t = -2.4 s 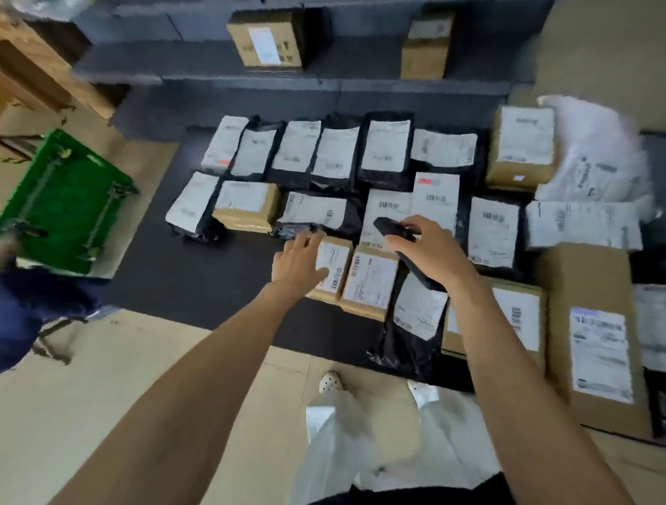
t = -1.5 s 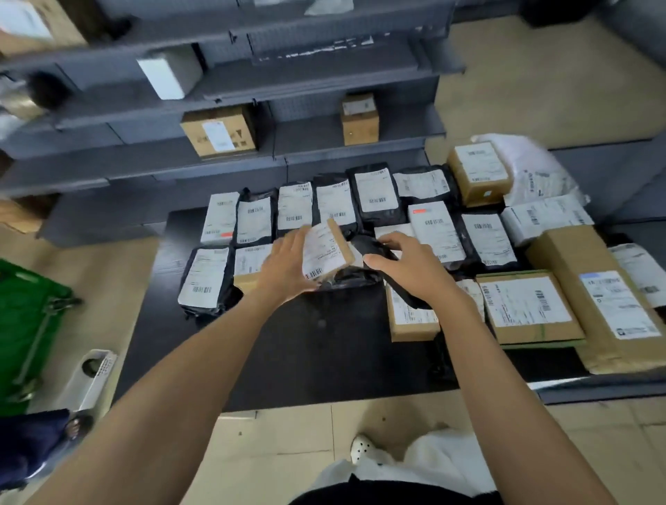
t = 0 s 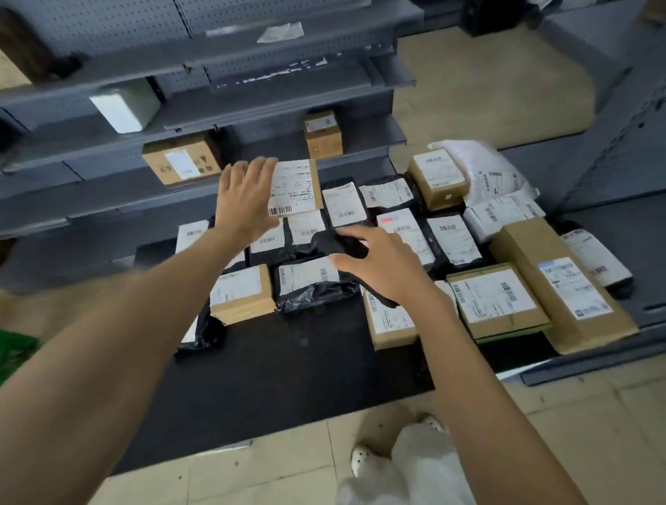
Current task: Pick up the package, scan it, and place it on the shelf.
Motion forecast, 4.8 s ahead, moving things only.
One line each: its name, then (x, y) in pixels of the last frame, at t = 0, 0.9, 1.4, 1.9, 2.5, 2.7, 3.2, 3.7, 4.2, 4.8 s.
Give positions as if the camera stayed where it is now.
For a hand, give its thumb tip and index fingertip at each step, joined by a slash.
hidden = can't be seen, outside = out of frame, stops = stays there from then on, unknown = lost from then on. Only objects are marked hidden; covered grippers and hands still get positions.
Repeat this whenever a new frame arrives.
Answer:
black handheld barcode scanner: (352, 258) outside outside hidden outside hidden outside outside outside outside
brown cardboard box with white label: (288, 187) outside outside outside outside hidden outside outside outside outside
left hand: (279, 222)/(273, 163) outside outside outside outside outside outside outside outside outside
right hand: (329, 252)/(336, 224) outside outside unknown

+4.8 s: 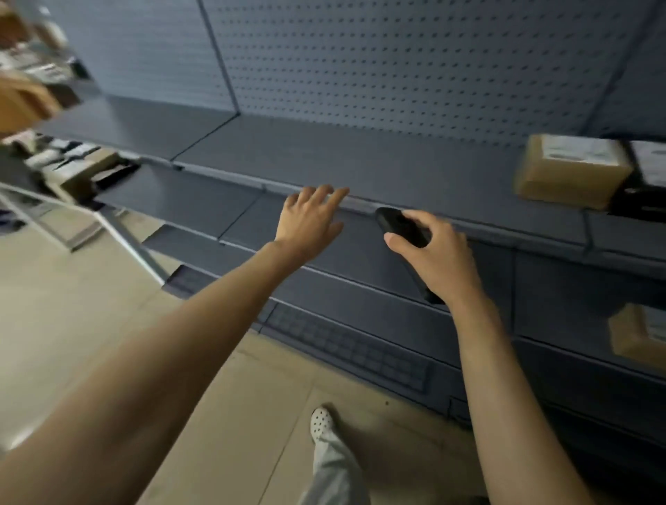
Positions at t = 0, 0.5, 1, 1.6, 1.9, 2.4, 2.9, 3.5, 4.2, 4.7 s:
black handheld barcode scanner: (408, 242) (191, 324) outside outside outside outside outside (14, 129) (11, 137) outside
small cardboard box with white label: (43, 161) (43, 161) (43, 161) (43, 161) (43, 161) (43, 161) (43, 161) (43, 161) (33, 159) (9, 110)
left hand: (339, 225)/(341, 189) (141, 363)/(120, 335) outside outside outside outside outside (8, 154)/(8, 143) (24, 163)/(30, 148) outside
right hand: (387, 232)/(402, 210) (163, 331)/(174, 300) outside outside outside outside outside (1, 126)/(16, 127) (4, 131)/(22, 133) outside

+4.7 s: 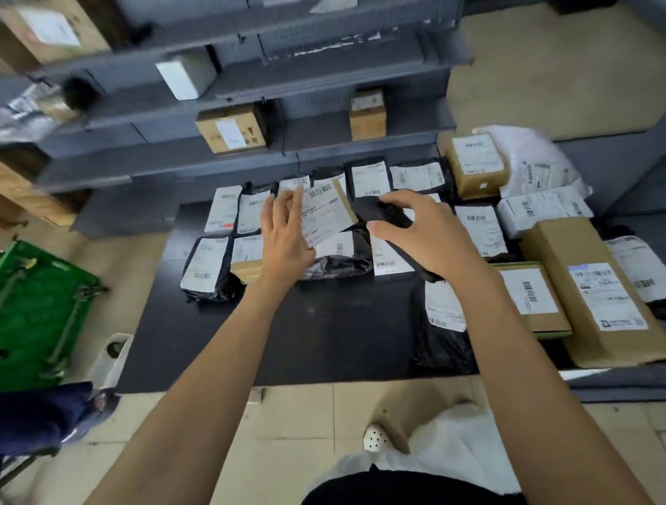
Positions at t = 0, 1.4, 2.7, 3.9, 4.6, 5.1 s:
black handheld barcode scanner: (391, 227) (422, 188) hidden hidden hidden hidden
small cardboard box with white label: (325, 211) (351, 158) outside hidden hidden hidden
left hand: (311, 244)/(293, 189) (332, 191)/(327, 122) outside unknown
right hand: (369, 221)/(378, 195) (404, 182)/(420, 152) unknown

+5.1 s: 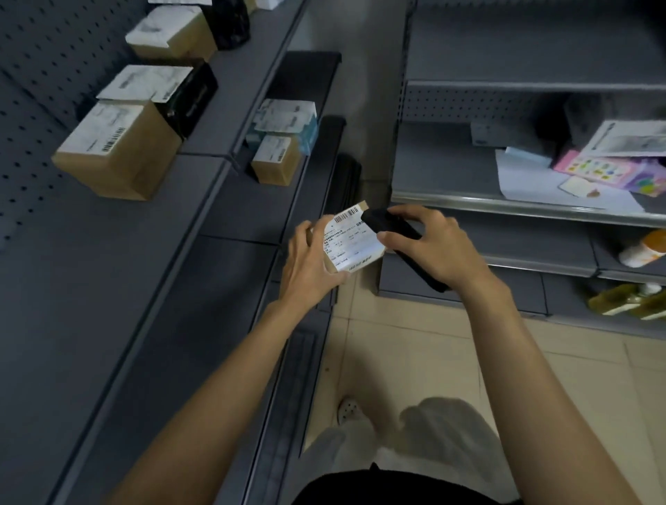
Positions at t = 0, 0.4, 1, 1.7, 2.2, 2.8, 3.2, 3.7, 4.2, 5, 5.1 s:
black handheld barcode scanner: (402, 239) (357, 169) (318, 150) (315, 157) (331, 166) (428, 272) outside hidden hidden hidden hidden
small cardboard box with white label: (352, 238) (326, 199) (272, 193) (266, 187) (258, 191) (258, 191) hidden hidden hidden hidden hidden
left hand: (348, 276)/(330, 216) (336, 219)/(303, 185) (285, 203)/(254, 193) (294, 208)/(273, 179) (305, 217)/(284, 193) (382, 368)/(344, 360) outside unknown
right hand: (381, 233)/(387, 208) (338, 165)/(340, 154) (303, 152)/(304, 147) (302, 157)/(304, 150) (321, 169)/(314, 160) (433, 286)/(395, 272) outside unknown

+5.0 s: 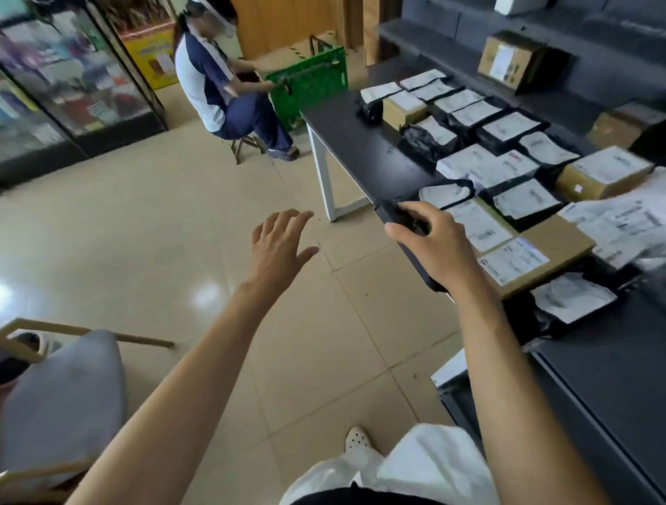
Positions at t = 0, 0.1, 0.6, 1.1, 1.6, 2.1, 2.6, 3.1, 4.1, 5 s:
black handheld barcode scanner: (408, 233) (391, 214) (381, 80) (389, 64) (387, 82) (400, 80) (361, 68) (353, 15) (348, 32) (348, 82)
black plastic mailer with white label: (378, 99) (378, 99) (378, 99) (378, 99) (378, 99) (381, 96) (361, 70) outside (395, 24) (413, 84)
left hand: (314, 248)/(307, 214) (316, 225)/(311, 193) (333, 112)/(332, 85) (352, 83)/(351, 73) (368, 103)/(376, 79) (371, 109)/(374, 83) (344, 87)/(356, 52) (358, 16)/outside (373, 42)/outside (389, 93)/(425, 51)
right hand: (390, 223)/(395, 205) (373, 204)/(381, 191) (371, 70)/(380, 67) (379, 56)/(390, 57) (383, 74)/(394, 78) (397, 72)/(408, 76) (357, 58)/(370, 65) (348, 4)/(365, 4) (343, 26)/(360, 26) (348, 70)/(367, 75)

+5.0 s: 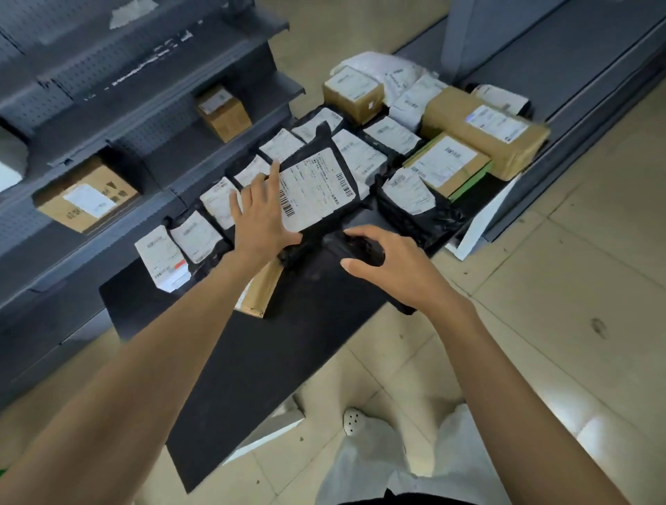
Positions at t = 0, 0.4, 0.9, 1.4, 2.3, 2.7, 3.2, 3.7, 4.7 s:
black handheld barcode scanner: (364, 258) outside outside outside outside outside outside outside outside
black plastic mailer with white label: (315, 188) (600, 180) outside outside outside outside outside outside outside
left hand: (303, 235)/(274, 161) (559, 224)/(576, 138) outside outside outside outside outside outside outside
right hand: (342, 259)/(346, 229) outside outside outside outside outside outside outside outside

